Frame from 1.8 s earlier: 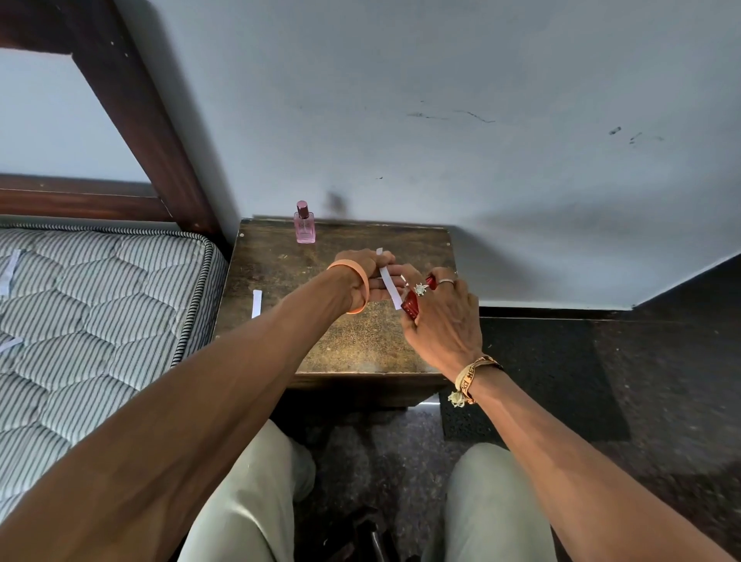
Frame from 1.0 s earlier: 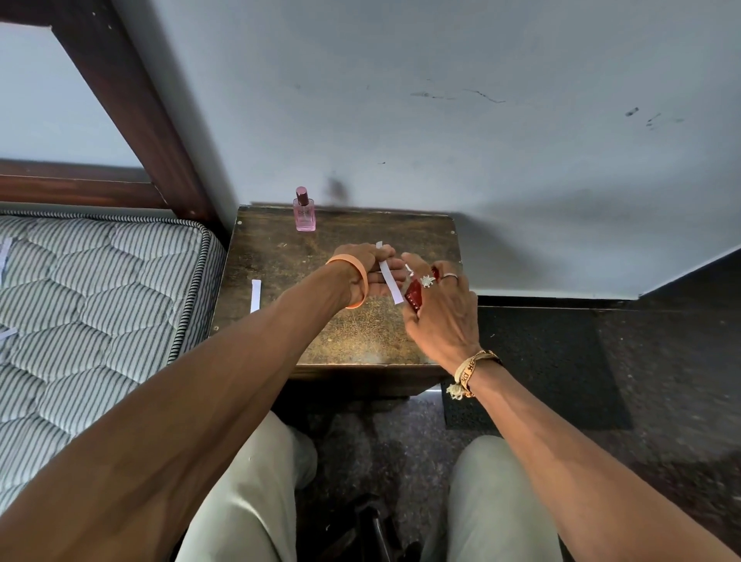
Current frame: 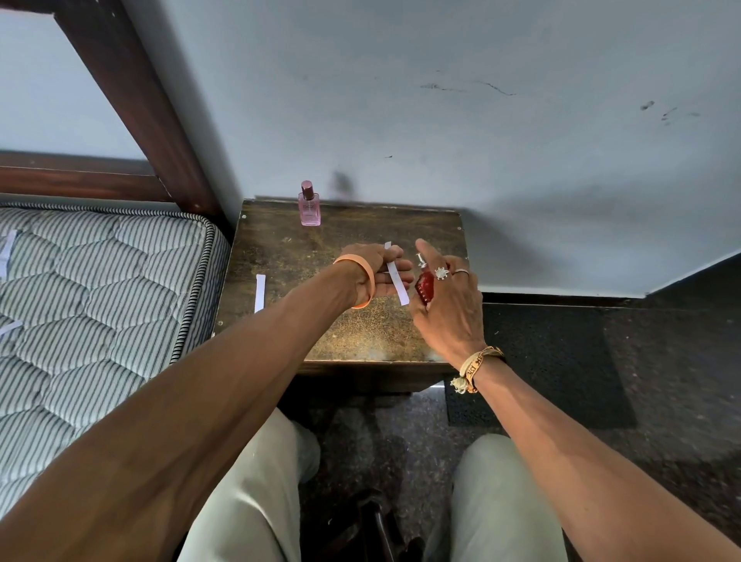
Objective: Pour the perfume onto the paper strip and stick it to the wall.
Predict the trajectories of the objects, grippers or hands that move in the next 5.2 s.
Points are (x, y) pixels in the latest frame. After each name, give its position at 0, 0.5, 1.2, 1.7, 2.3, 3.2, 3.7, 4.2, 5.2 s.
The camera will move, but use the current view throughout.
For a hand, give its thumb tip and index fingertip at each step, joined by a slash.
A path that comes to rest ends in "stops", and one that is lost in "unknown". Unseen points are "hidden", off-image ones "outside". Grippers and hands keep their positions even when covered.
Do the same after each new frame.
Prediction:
red perfume bottle: (426, 285) (430, 284) (435, 272) (442, 270) (438, 267) (439, 278) stops
white paper strip: (397, 282) (394, 285) (406, 276) (418, 275) (395, 283) (359, 322) (417, 303) (403, 291) (380, 265)
left hand: (394, 256)/(403, 261) (394, 260)/(402, 265) (415, 248)/(421, 250) (428, 247)/(431, 250) (402, 262)/(407, 262) (378, 305)/(372, 288) (303, 228)/(321, 257) (329, 243)/(338, 263) (336, 261)/(338, 276)
right hand: (411, 298)/(425, 245) (408, 296)/(441, 251) (414, 272)/(425, 257) (428, 271)/(441, 252) (428, 277)/(460, 238) (375, 290)/(379, 300) (421, 275)/(417, 294) (427, 246)/(424, 256) (410, 256)/(403, 266)

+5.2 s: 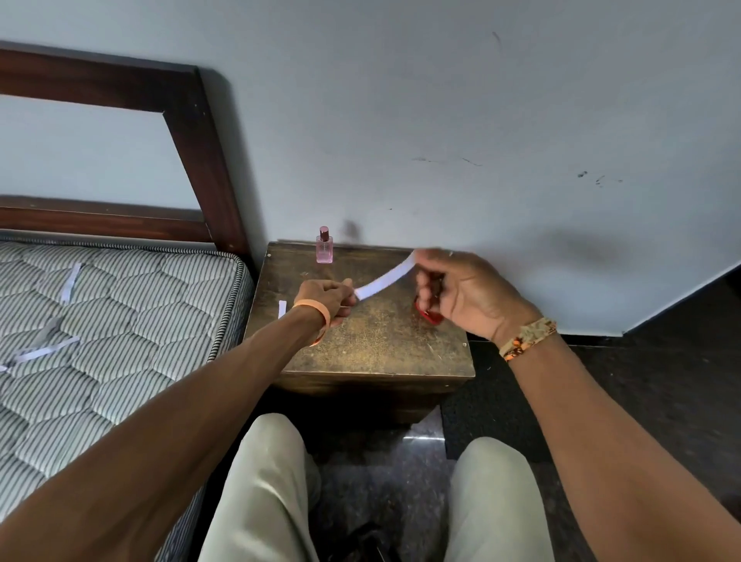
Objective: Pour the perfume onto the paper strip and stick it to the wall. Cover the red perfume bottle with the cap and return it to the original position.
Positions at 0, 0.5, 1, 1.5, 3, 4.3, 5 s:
red perfume bottle: (428, 311) (428, 311) (428, 311) (428, 311) (428, 311) (444, 302) (438, 307)
red-topped perfume cap: (344, 301) (344, 301) (344, 301) (344, 301) (344, 301) (443, 276) (440, 277)
white paper strip: (387, 278) (390, 307) (411, 251) (401, 261) stops
left hand: (351, 282)/(352, 294) (367, 288)/(367, 292) (393, 243)/(396, 241) (396, 258)/(402, 254) (338, 302)/(342, 285) (442, 284)/(446, 273) (445, 288)/(444, 273)
right hand: (408, 268)/(404, 275) (402, 288)/(401, 291) (416, 230)/(418, 235) (405, 244)/(408, 250) (363, 290)/(354, 281) (432, 310)/(444, 295) (435, 301)/(439, 292)

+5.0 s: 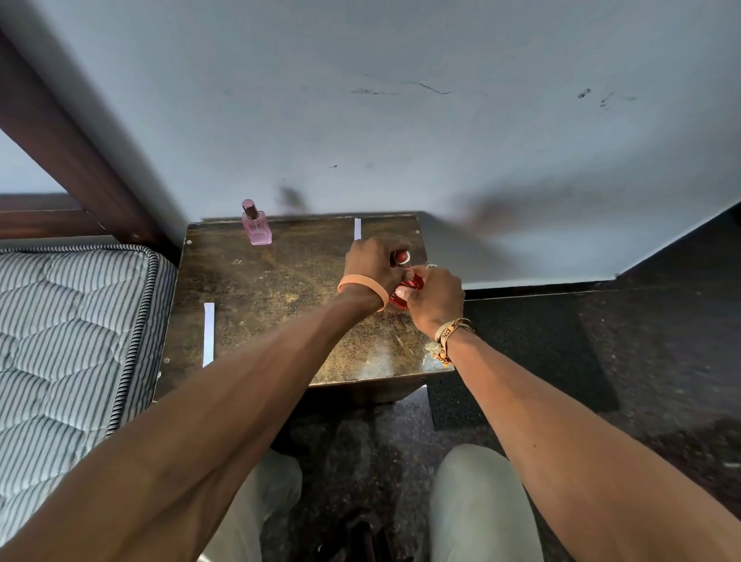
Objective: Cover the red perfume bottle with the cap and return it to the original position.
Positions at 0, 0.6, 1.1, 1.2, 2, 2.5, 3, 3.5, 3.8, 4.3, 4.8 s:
left hand: (410, 270)/(408, 249) (403, 263)/(417, 248) (408, 265)/(407, 252) (405, 266)/(411, 256) (396, 265)/(406, 261) (407, 269)/(406, 252) (414, 276)/(406, 253) (404, 267)/(404, 263) (404, 272)/(398, 265) (399, 266)/(401, 259) (409, 267)/(412, 254)

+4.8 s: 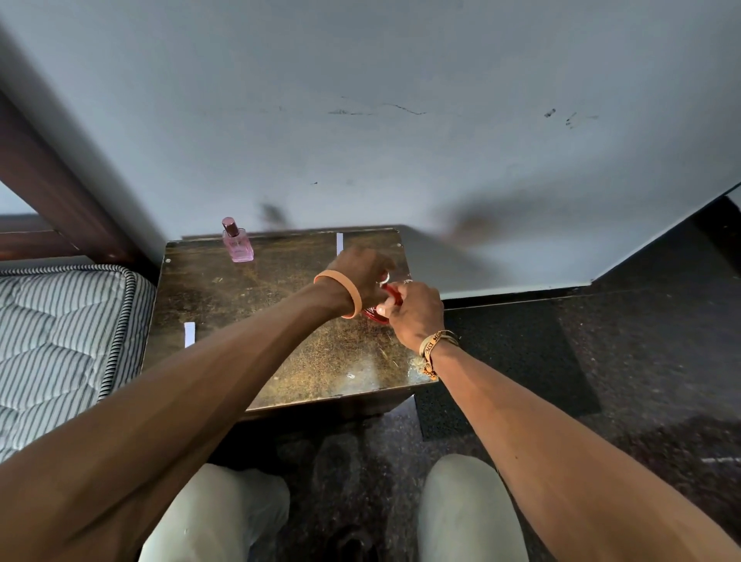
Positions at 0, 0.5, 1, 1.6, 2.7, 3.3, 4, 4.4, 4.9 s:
red perfume bottle: (383, 305) (383, 306) (382, 306) (381, 305) (382, 307) (377, 302) (340, 236) (341, 220) (340, 222)
red-topped perfume cap: (384, 278) (384, 277) (383, 277) (382, 276) (382, 277) (380, 281) (341, 212) (342, 195) (341, 197)
left hand: (391, 282)/(393, 268) (390, 282)/(383, 275) (386, 285)/(387, 276) (379, 286)/(384, 277) (381, 285)/(389, 271) (357, 303)/(365, 285) (329, 240)/(320, 220) (331, 221)/(321, 206) (326, 230)/(313, 207)
right hand: (386, 306)/(388, 287) (383, 309)/(386, 289) (385, 310)/(387, 291) (380, 309)/(386, 288) (381, 311)/(388, 288) (378, 315)/(385, 292) (351, 242)/(349, 222) (349, 223)/(350, 204) (353, 229)/(355, 203)

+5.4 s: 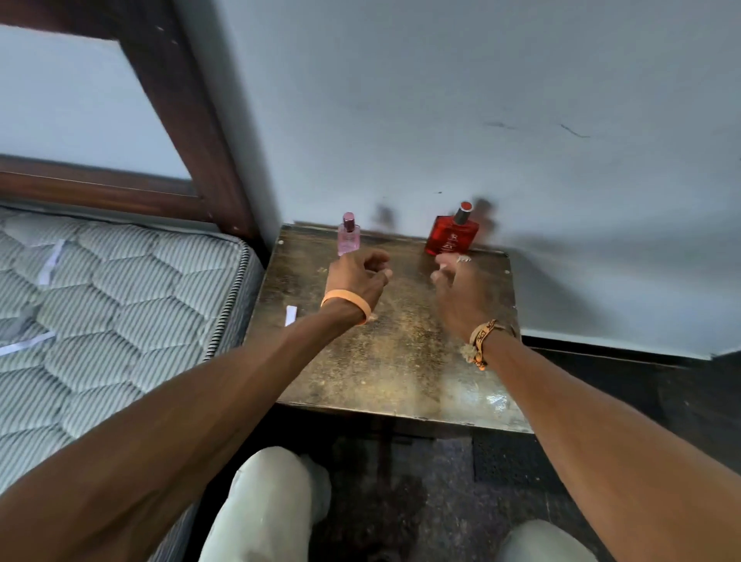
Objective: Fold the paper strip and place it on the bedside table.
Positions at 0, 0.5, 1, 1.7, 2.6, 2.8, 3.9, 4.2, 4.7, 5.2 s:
white paper strip: (291, 315) (291, 315) (287, 350) (435, 399) (476, 454) (489, 471) (472, 447) (491, 490) (496, 453) (522, 452)
white paper strip: hidden hidden hidden (453, 401) (509, 431) (515, 459) (548, 404) (532, 388) (537, 404) hidden
left hand: (387, 271)/(387, 259) (280, 323)/(284, 316) (284, 314)/(284, 313) (429, 325)/(423, 319) (475, 352)/(461, 341) (467, 382)/(460, 360) (477, 382)/(479, 373) (482, 417)/(490, 396) (475, 380)/(474, 360) (469, 357)/(467, 347)
right hand: (437, 272)/(434, 256) (291, 302)/(290, 330) (290, 305)/(283, 323) (419, 348)/(425, 381) (488, 394)/(487, 378) (494, 418)/(481, 398) (528, 445)/(505, 420) (556, 355)/(556, 357) (565, 380)/(541, 384) (477, 425)/(485, 394)

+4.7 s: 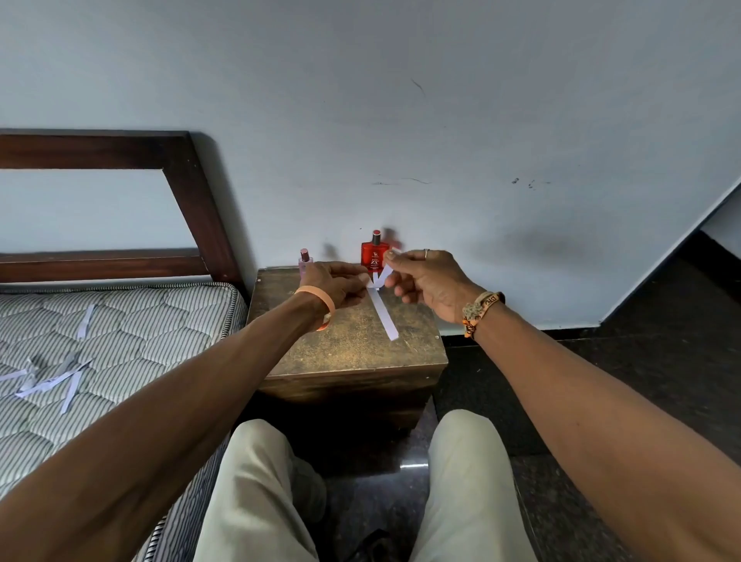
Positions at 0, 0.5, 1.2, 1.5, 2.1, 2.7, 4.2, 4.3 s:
white paper strip: (383, 313) (389, 303) (375, 322) (342, 322) (292, 322) (262, 336) (267, 325) (267, 325)
white paper strip: (384, 273) hidden hidden hidden (304, 322) (275, 326) (358, 328) (357, 327)
left hand: (367, 281)/(367, 276) (362, 271)/(360, 267) (355, 294)/(356, 290) (343, 298)/(346, 298) (297, 311)/(299, 306) (274, 312)/(270, 311) (351, 333)/(352, 320) (348, 332)/(352, 320)
right hand: (386, 256)/(387, 269) (365, 290)/(374, 289) (356, 297)/(368, 312) (346, 297)/(355, 314) (295, 303)/(299, 315) (273, 311)/(271, 318) (356, 322)/(357, 324) (352, 323)/(354, 324)

